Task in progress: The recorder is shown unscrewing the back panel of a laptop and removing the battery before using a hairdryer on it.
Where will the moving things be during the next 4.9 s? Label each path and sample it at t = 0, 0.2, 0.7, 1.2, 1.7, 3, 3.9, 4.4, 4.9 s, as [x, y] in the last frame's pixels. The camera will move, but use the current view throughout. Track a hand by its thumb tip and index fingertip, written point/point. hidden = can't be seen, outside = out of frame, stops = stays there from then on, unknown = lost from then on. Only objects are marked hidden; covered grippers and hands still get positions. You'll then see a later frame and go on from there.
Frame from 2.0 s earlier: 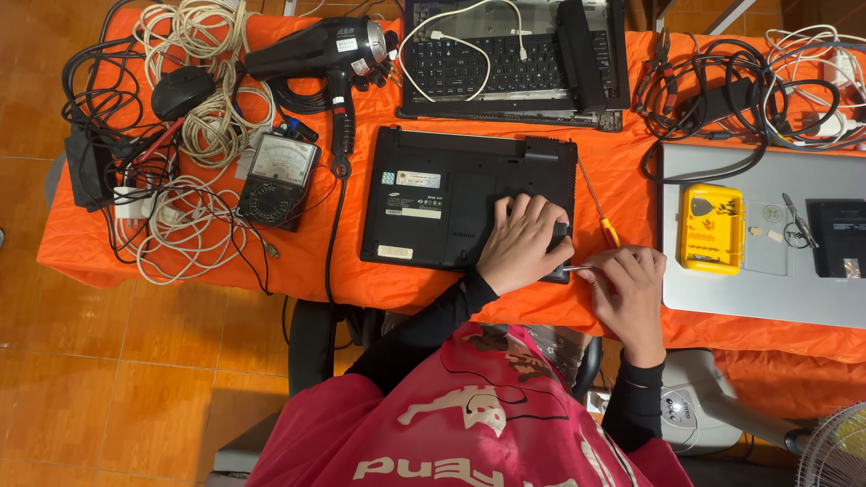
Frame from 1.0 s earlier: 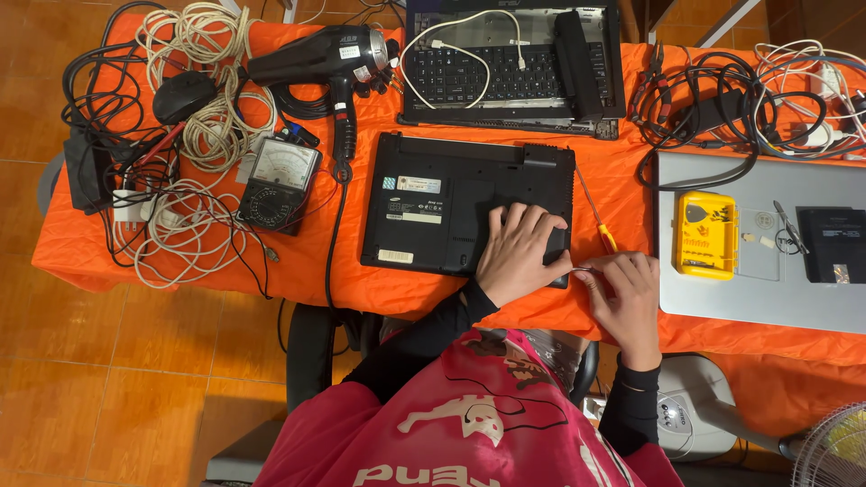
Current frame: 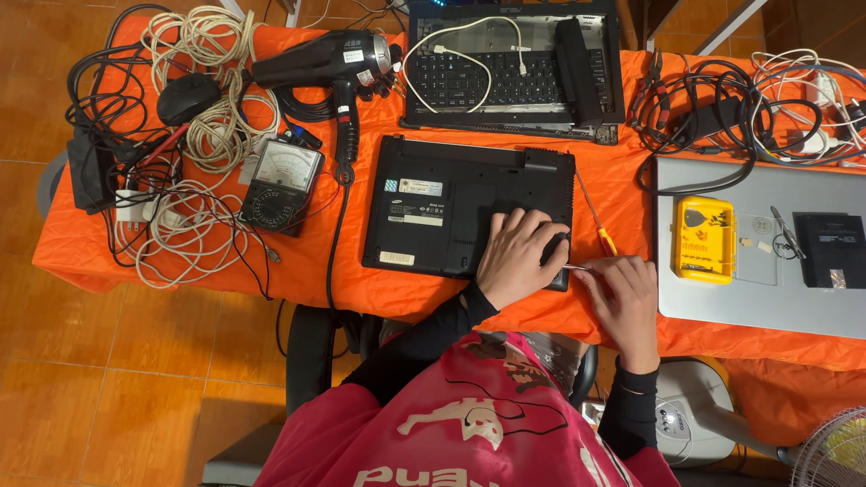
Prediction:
slim metallic precision screwdriver: [583, 268] [583, 270] [583, 269] [583, 268] [583, 269] [597, 230] [561, 212] [546, 212] [538, 213]
left hand: [564, 248]/[560, 230] [570, 276]/[557, 227] [563, 291]/[558, 232] [563, 289]/[558, 232] [563, 288]/[559, 236] [567, 284]/[543, 277] [564, 286]/[555, 264] stops
right hand: [578, 273]/[589, 266] [580, 274]/[590, 267] [579, 274]/[589, 265] [579, 273]/[588, 265] [578, 274]/[588, 266] [612, 244]/[610, 229] [573, 218]/[567, 206] [557, 216]/[548, 204] [550, 216]/[543, 206]

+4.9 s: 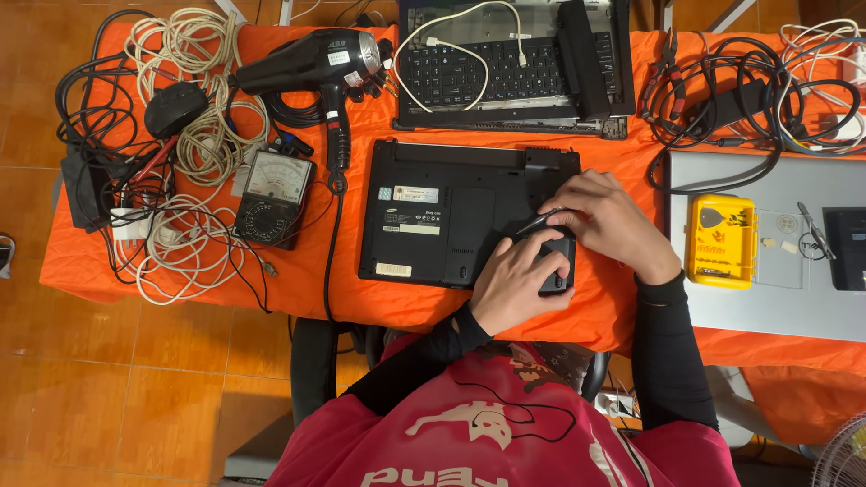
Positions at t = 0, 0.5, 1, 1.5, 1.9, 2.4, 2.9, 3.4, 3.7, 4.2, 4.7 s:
slim metallic precision screwdriver: [539, 219] [541, 220] [532, 222] [527, 221] [529, 220] [529, 220] [530, 219] [531, 216] [532, 214] [586, 190] [584, 228]
left hand: [568, 291]/[552, 275] [568, 290]/[553, 274] [569, 291]/[555, 276] [570, 291]/[556, 276] [570, 291]/[557, 274] [570, 291]/[557, 272] [569, 292]/[556, 272] [567, 292]/[554, 267] [565, 292]/[551, 265] [567, 291]/[554, 272] [569, 287]/[542, 297]
right hand: [551, 222]/[544, 211] [550, 223]/[543, 212] [544, 224]/[541, 212] [537, 226]/[532, 209] [539, 223]/[533, 209] [538, 225]/[534, 211] [539, 224]/[535, 210] [542, 221]/[539, 208] [544, 220]/[542, 205] [600, 200]/[604, 190] [601, 241]/[605, 229]

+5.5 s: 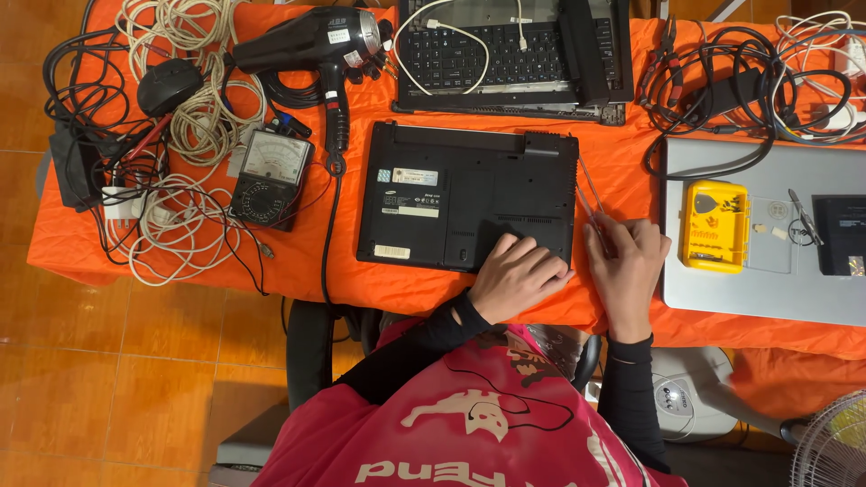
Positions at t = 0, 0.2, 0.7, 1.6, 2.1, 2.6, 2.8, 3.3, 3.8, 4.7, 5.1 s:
black L-shaped laptop back panel: [486, 226] [486, 226] [486, 226] [486, 226] [486, 226] [486, 226] [486, 226] [486, 226] [486, 226] [500, 240] [516, 242]
left hand: [568, 273]/[550, 273] [569, 273]/[551, 273] [566, 282]/[550, 247] [465, 239]/[477, 207] [473, 250]/[482, 212] [474, 252]/[477, 208] [474, 249]/[474, 204] [469, 246]/[478, 207] [462, 239]/[468, 197] [452, 237]/[460, 193] [450, 236]/[453, 187]
right hand: [589, 228]/[599, 215] [596, 227]/[606, 213] [566, 241]/[578, 243] [553, 248]/[572, 252] [557, 247]/[574, 249] [555, 250]/[572, 248] [555, 251]/[573, 249] [554, 255]/[572, 247] [556, 252]/[572, 252] [558, 251]/[570, 256] [588, 255]/[585, 265]

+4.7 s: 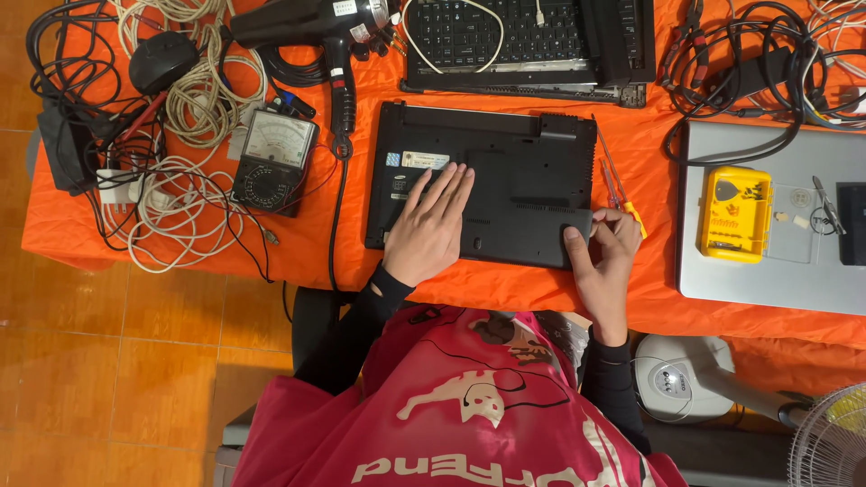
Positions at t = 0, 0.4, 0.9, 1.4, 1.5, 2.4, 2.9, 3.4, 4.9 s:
black L-shaped laptop back panel: [511, 219] [529, 222] [548, 213] [549, 213] [550, 213] [555, 215] [555, 216] [555, 215] [212, 115]
left hand: [457, 217]/[466, 171] [454, 216]/[459, 164] [464, 214]/[461, 167] [467, 214]/[461, 166] [466, 214]/[461, 166] [468, 215]/[462, 168] [468, 216]/[462, 168] [469, 215]/[463, 168] [203, 139]/[251, 90]
right hand: [566, 232]/[578, 236] [597, 236]/[594, 246] [620, 235]/[612, 247] [622, 236]/[613, 246] [623, 237]/[613, 247] [626, 239]/[615, 251] [625, 238]/[616, 253] [624, 238]/[615, 252] [365, 211]/[368, 186]

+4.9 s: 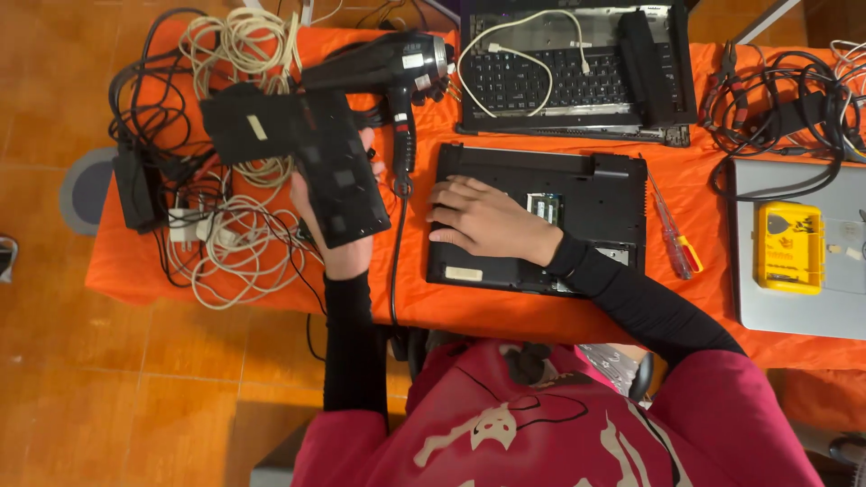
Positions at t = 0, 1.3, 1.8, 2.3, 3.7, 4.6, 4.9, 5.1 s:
black L-shaped laptop back panel: [309, 149] [320, 158] [340, 177] [370, 176] [363, 177] [340, 182] stops
black hairdryer: [387, 66] [393, 55] [528, 48] [581, 178] [569, 214] [553, 225] stops
left hand: [291, 171]/[336, 127] [298, 184]/[323, 131] [341, 193]/[350, 140] [357, 173]/[404, 150] [367, 176]/[374, 138] [339, 182]/[343, 140] stops
right hand: [432, 241]/[432, 218] [394, 98]/[400, 103] [506, 132]/[515, 116] [556, 239]/[562, 237] [543, 263]/[544, 262] [532, 270]/[534, 273] stops

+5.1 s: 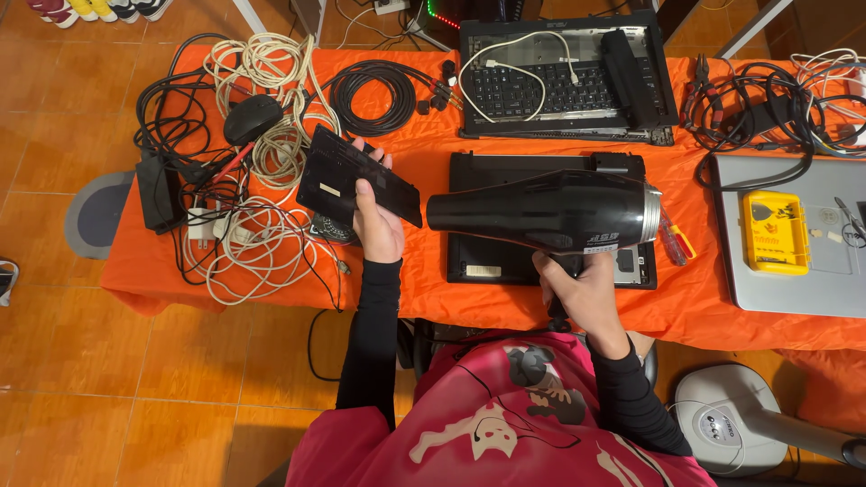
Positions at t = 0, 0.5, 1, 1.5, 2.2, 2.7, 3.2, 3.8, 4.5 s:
black L-shaped laptop back panel: [356, 184] [356, 184] [358, 184] [357, 187] [355, 184] [357, 183] [360, 193] [364, 200] [366, 195]
left hand: [357, 183]/[358, 149] [358, 185]/[359, 149] [358, 188]/[364, 143] [356, 190]/[375, 142] [348, 188]/[385, 148] [347, 188]/[388, 147] [353, 193]/[383, 154] [362, 197]/[392, 165] [364, 193]/[392, 157]

